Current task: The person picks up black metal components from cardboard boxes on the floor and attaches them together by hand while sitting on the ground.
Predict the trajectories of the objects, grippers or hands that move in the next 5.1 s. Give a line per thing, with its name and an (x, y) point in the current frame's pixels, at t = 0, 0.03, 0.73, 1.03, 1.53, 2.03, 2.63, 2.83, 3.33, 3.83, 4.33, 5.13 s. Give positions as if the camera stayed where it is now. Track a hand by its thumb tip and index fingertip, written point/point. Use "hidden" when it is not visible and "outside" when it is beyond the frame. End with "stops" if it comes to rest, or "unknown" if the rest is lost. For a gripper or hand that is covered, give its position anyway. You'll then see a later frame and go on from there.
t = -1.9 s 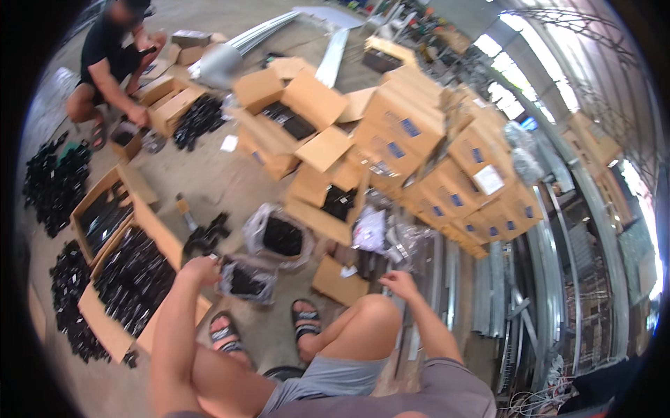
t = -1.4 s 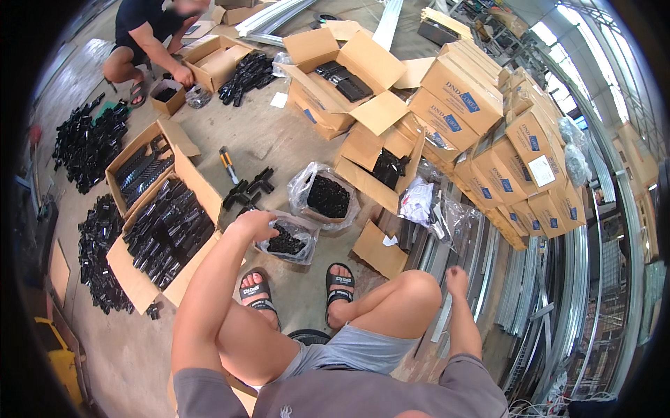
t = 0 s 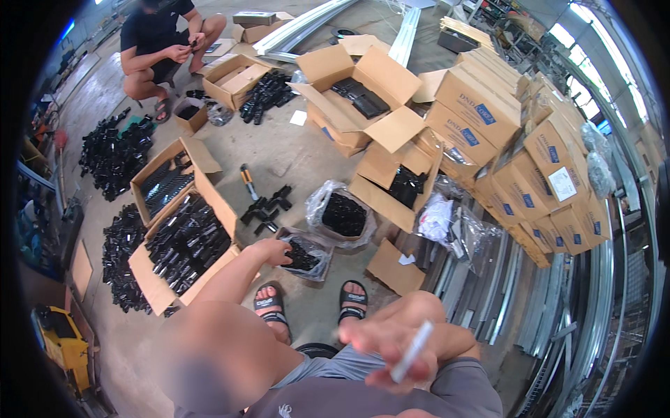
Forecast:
white cigarette: (411, 352) (422, 366) (427, 392) (427, 392) (427, 392) (391, 371) (477, 241) (464, 240) (431, 236) (397, 232) (369, 228) (365, 175)
black metal T-joint: (266, 220) (266, 220) (266, 220) (266, 220) (266, 220) (266, 220) (266, 220) (266, 220) (267, 223) (267, 225) (258, 226) (318, 204)
left hand: (290, 263)/(290, 250) (290, 263)/(290, 250) (291, 263)/(292, 250) (304, 264)/(308, 250) (323, 275)/(328, 262) (295, 266)/(294, 253) (294, 263)/(293, 248) (284, 257)/(284, 243) (272, 231)/(262, 238) (278, 230)/(266, 237) (259, 228)/(252, 237) (317, 218)/(320, 214)
right hand: (361, 349)/(365, 352) (363, 365)/(373, 373) (343, 372)/(335, 371) (302, 354)/(294, 338) (299, 311)/(284, 291) (340, 389)/(307, 382) (476, 253)/(481, 239) (463, 290)/(466, 287) (481, 268)/(482, 266) (398, 236)/(400, 232) (369, 243)/(367, 236) (336, 201)/(353, 175)

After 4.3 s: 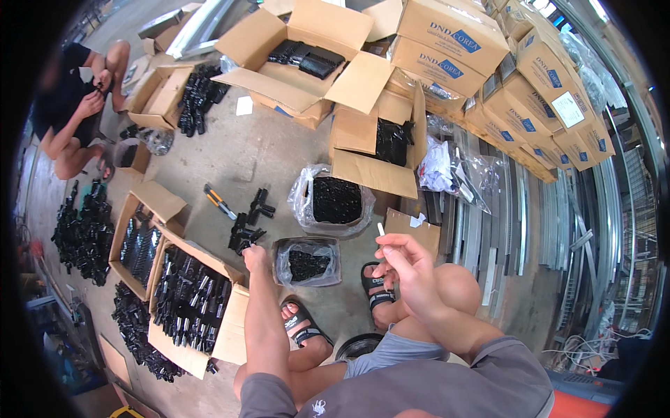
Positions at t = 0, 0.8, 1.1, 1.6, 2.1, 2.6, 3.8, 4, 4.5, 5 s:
white cigarette: (381, 231) (365, 187) (359, 190) (370, 188) (374, 193) (360, 193) (373, 204) (366, 204) (364, 202) (378, 202)
black metal T-joint: (251, 238) (319, 243) (327, 242) (340, 239) (345, 252) (336, 233) (328, 224) (323, 225) (322, 225) (342, 228)
left hand: (253, 242)/(250, 252) (318, 251)/(318, 240) (331, 249)/(328, 238) (342, 257)/(333, 240) (355, 271)/(349, 248) (349, 257)/(341, 244) (327, 243)/(317, 221) (320, 246)/(309, 222) (324, 246)/(315, 227) (337, 250)/(326, 229)
right hand: (388, 250)/(381, 240) (338, 236)/(346, 182) (335, 231)/(344, 185) (356, 215)/(357, 182) (369, 220)/(363, 188) (354, 222)/(351, 191) (357, 236)/(360, 190) (350, 235)/(354, 189) (347, 233)/(353, 187) (362, 236)/(366, 188)

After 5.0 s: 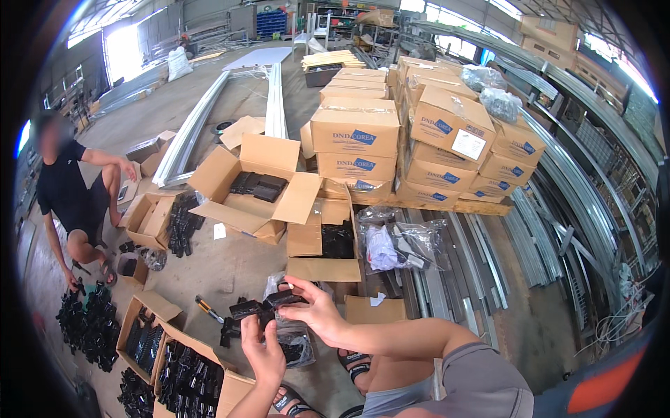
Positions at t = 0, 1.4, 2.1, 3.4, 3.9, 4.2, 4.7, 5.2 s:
black metal T-joint: (266, 306) (247, 304) (263, 300) (271, 300) (270, 299) (270, 297) (267, 303) (269, 304)
left hand: (271, 324)/(261, 311) (249, 317)/(240, 313) (269, 315)/(254, 309) (277, 316)/(263, 311) (275, 316)/(264, 310) (275, 313)/(262, 304) (265, 314)/(262, 308) (263, 313)/(262, 306)
right hand: (285, 311)/(286, 279) (283, 307)/(278, 302) (285, 306)/(281, 302) (288, 300)/(288, 300) (289, 299)/(288, 301) (288, 297)/(288, 299) (283, 302)/(284, 302) (284, 303)/(285, 303)

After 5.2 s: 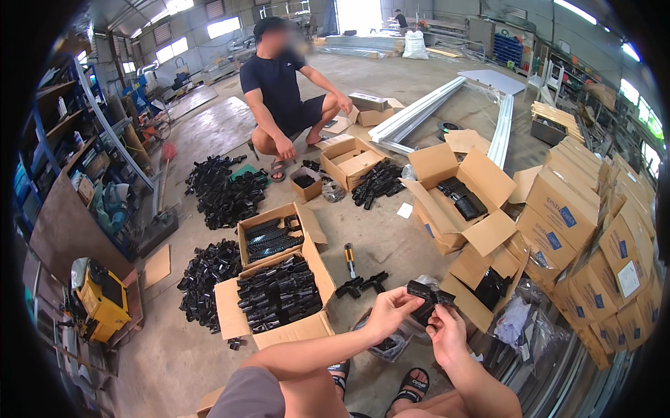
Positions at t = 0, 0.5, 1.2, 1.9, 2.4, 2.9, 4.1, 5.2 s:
black metal T-joint: (429, 298) (428, 298) (426, 301) (413, 282) (423, 307) stops
left hand: (419, 301)/(423, 295) (420, 301)/(422, 295) (423, 316)/(425, 298) (413, 295)/(412, 278) (420, 322)/(424, 303) (419, 325)/(424, 310) (422, 314)/(424, 307) (419, 319)/(422, 306)
right hand: (439, 306)/(440, 306) (439, 306)/(440, 308) (437, 307)/(437, 306) (448, 301)/(445, 298) (448, 300)/(449, 293) (452, 300)/(452, 292) (443, 308)/(455, 288) (441, 315)/(453, 295)

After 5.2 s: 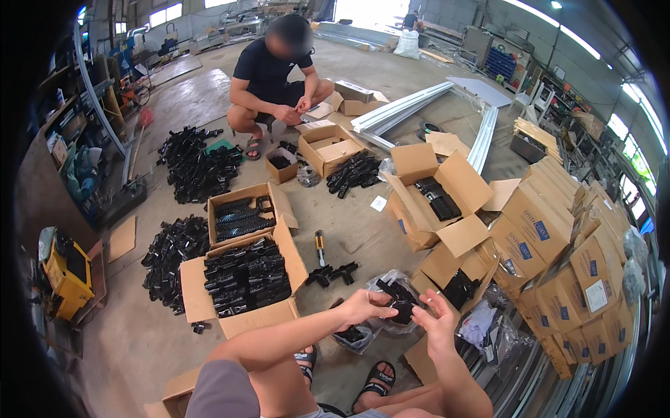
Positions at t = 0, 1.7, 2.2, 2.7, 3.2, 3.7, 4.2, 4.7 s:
black metal T-joint: (399, 298) (391, 307) (401, 305) (399, 303) (393, 303) (388, 293) (390, 310) (394, 312)
left hand: (393, 313)/(396, 300) (387, 319)/(389, 309) (393, 317)/(396, 310) (391, 311)/(396, 306) (380, 312)/(384, 303) (378, 303)/(380, 302) (386, 308)/(388, 308) (389, 307)/(390, 309)
right hand: (416, 310)/(428, 291) (393, 314)/(405, 295) (402, 316)/(414, 298) (401, 313)/(414, 296) (390, 310)/(401, 291) (387, 310)/(400, 290) (392, 319)/(405, 297) (394, 318)/(407, 297)

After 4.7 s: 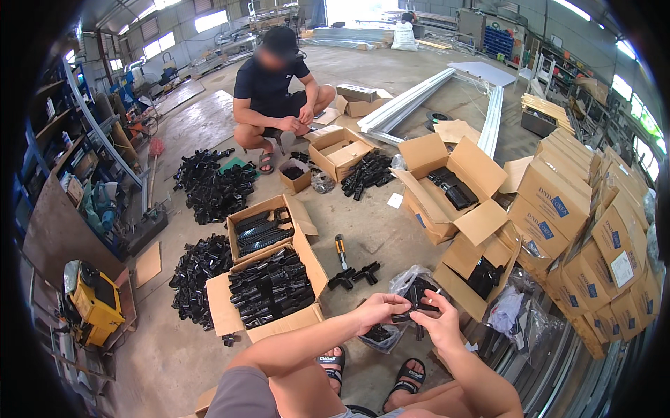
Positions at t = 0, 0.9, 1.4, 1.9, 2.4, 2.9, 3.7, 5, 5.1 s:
white cigarette: hidden hidden (447, 284) (542, 378) (537, 396) outside (453, 403) (523, 309) (508, 344)
black metal T-joint: (415, 308) (417, 307) (399, 294) (391, 285) (382, 280) (377, 284) (380, 280) (390, 287) (392, 288)
left hand: (409, 304)/(411, 305) (410, 321)/(414, 303) (401, 305)/(404, 295) (393, 292)/(396, 289) (382, 286)/(383, 283) (381, 288)/(379, 283) (384, 285)/(381, 278) (392, 292)/(389, 284) (392, 293)/(389, 284)
right hand: (414, 315)/(427, 292) (419, 309)/(431, 291) (434, 293)/(436, 284) (545, 376)/(553, 368) outside/(543, 381) outside outside (512, 324)/(519, 315) (502, 347)/(506, 344)

